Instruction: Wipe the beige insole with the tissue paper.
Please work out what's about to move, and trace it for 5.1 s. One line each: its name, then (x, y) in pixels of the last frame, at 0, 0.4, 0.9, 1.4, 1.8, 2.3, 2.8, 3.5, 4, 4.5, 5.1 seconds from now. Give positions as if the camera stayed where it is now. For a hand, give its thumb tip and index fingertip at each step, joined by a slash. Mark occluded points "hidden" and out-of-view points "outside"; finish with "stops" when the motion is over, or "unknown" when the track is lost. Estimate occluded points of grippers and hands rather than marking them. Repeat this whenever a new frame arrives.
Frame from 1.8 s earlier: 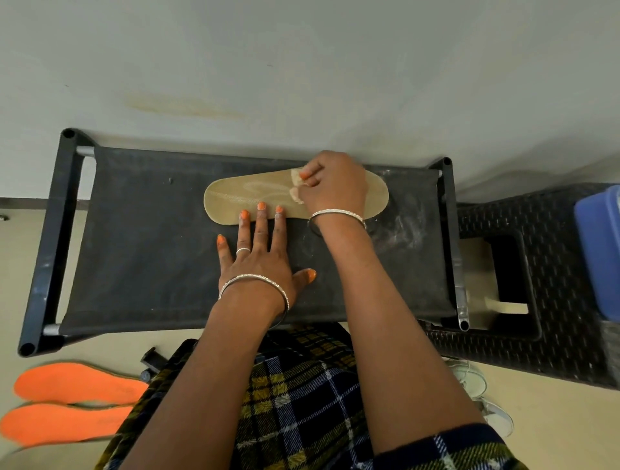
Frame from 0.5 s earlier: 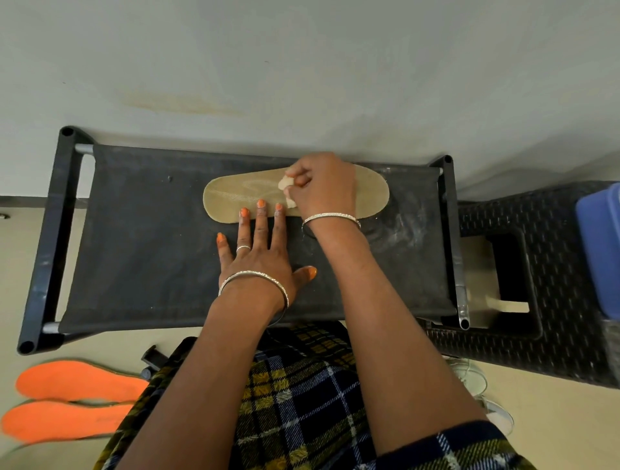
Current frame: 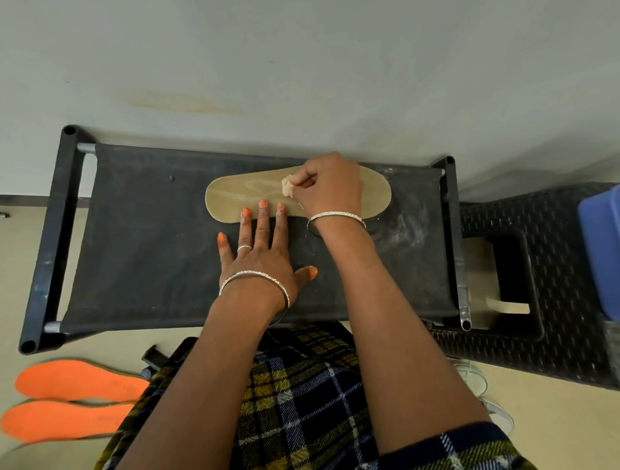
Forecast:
crumpled tissue paper: (288, 187) (288, 192) (288, 194) (285, 192) (296, 195) (292, 194) (294, 190) (333, 184) (322, 195) (329, 200) (298, 206)
right hand: (290, 184)/(291, 182) (290, 186)/(291, 183) (293, 187)/(294, 185) (288, 187)/(289, 185) (303, 186)/(304, 183) (293, 188)/(296, 188) (301, 183)/(301, 184) (345, 175)/(350, 172) (323, 187)/(334, 182) (330, 192)/(341, 183) (305, 202)/(306, 201)

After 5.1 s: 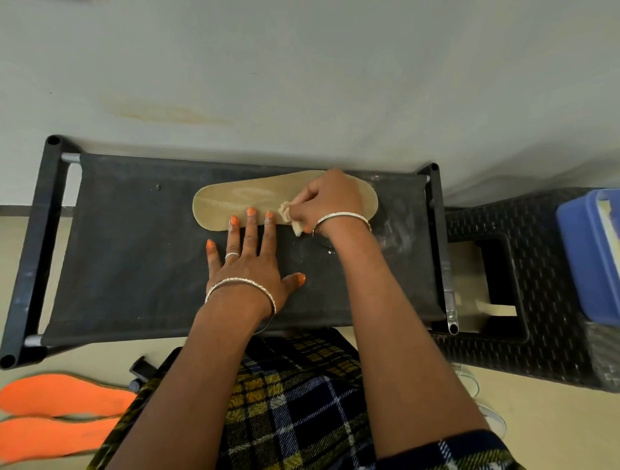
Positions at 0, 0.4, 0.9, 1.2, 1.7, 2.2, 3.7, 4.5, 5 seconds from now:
crumpled tissue paper: (287, 213) (326, 205) (318, 200) (334, 188) (333, 183) (330, 181) (311, 178) (296, 184) (303, 185)
right hand: (294, 209)/(295, 208) (322, 200)/(337, 194) (321, 191)/(329, 189) (343, 181)/(350, 179) (349, 178)/(350, 177) (342, 176)/(345, 176) (323, 174)/(326, 177) (304, 177)/(306, 182) (313, 177)/(314, 180)

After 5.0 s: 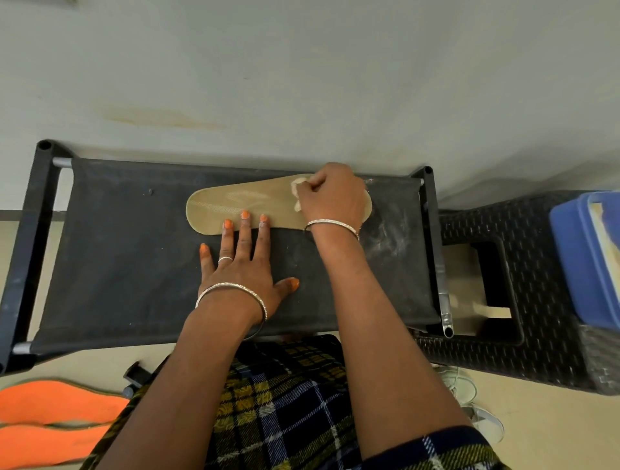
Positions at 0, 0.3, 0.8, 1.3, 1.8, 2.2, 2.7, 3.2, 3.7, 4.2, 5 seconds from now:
crumpled tissue paper: (296, 189) (328, 196) (328, 201) (297, 194) (285, 195) (288, 195) (283, 196) (285, 191) (271, 200) (258, 217) (260, 219)
left hand: (295, 273)/(263, 212) (295, 274)/(263, 212) (294, 274)/(263, 211) (292, 277)/(262, 215) (285, 285)/(254, 221) (285, 286)/(253, 222) (286, 284)/(253, 221) (285, 282)/(251, 219) stops
right hand: (306, 182)/(308, 184) (332, 186)/(344, 185) (333, 194)/(351, 187) (311, 182)/(312, 182) (293, 189)/(291, 189) (298, 185)/(296, 185) (292, 189)/(288, 190) (294, 186)/(296, 184) (280, 197)/(280, 197) (267, 209)/(267, 210) (269, 216)/(268, 216)

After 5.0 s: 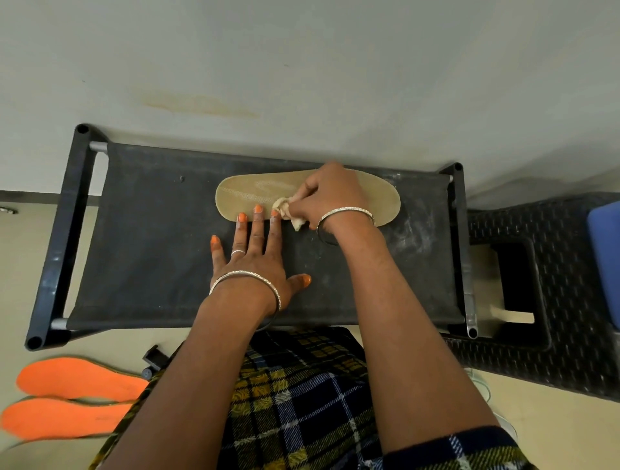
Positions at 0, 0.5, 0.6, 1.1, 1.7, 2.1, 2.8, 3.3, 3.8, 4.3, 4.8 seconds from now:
crumpled tissue paper: (285, 209) (293, 197) (309, 182) (311, 186) (298, 189) (310, 185) (303, 183) (301, 184) (305, 181) (304, 187) (300, 181)
right hand: (294, 206)/(293, 207) (303, 195)/(299, 195) (320, 178)/(317, 176) (321, 179)/(319, 180) (303, 181)/(307, 181) (322, 177)/(324, 173) (313, 175)/(313, 173) (312, 175)/(310, 173) (316, 172)/(314, 171) (316, 176)/(315, 175) (312, 174)/(305, 175)

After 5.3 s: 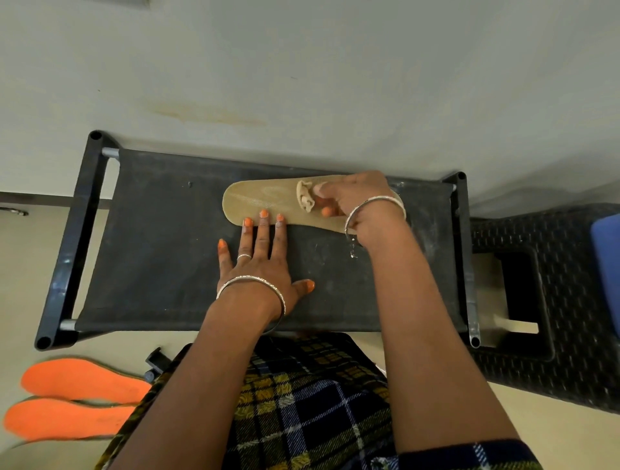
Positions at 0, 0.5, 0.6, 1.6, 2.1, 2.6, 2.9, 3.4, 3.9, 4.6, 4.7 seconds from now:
crumpled tissue paper: (305, 196) (285, 205) (285, 209) (310, 178) (312, 181) (316, 176) (298, 180) (292, 178) (298, 180) (296, 182) (314, 178)
right hand: (322, 191)/(324, 197) (293, 210)/(286, 192) (291, 216)/(286, 204) (313, 178)/(312, 176) (319, 179)/(317, 180) (327, 176)/(327, 178) (305, 178)/(306, 180) (294, 183)/(295, 184) (304, 180)/(305, 183) (305, 180)/(304, 183) (325, 178)/(327, 179)

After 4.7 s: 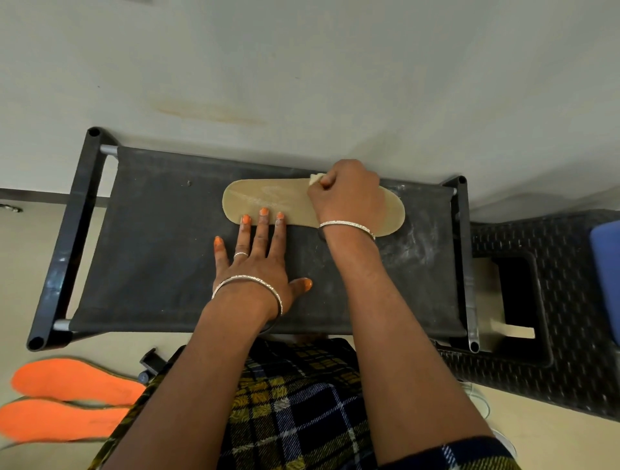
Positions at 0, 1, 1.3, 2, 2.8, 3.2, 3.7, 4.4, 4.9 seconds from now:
crumpled tissue paper: (315, 179) (294, 191) (303, 197) (295, 191) (294, 193) (292, 192) (308, 192) (284, 212) (283, 205)
right hand: (325, 179)/(328, 180) (299, 189)/(302, 189) (309, 191)/(311, 194) (300, 190)/(299, 190) (299, 193)/(299, 195) (298, 191)/(296, 193) (315, 186)/(315, 188) (287, 205)/(290, 208) (285, 202)/(288, 201)

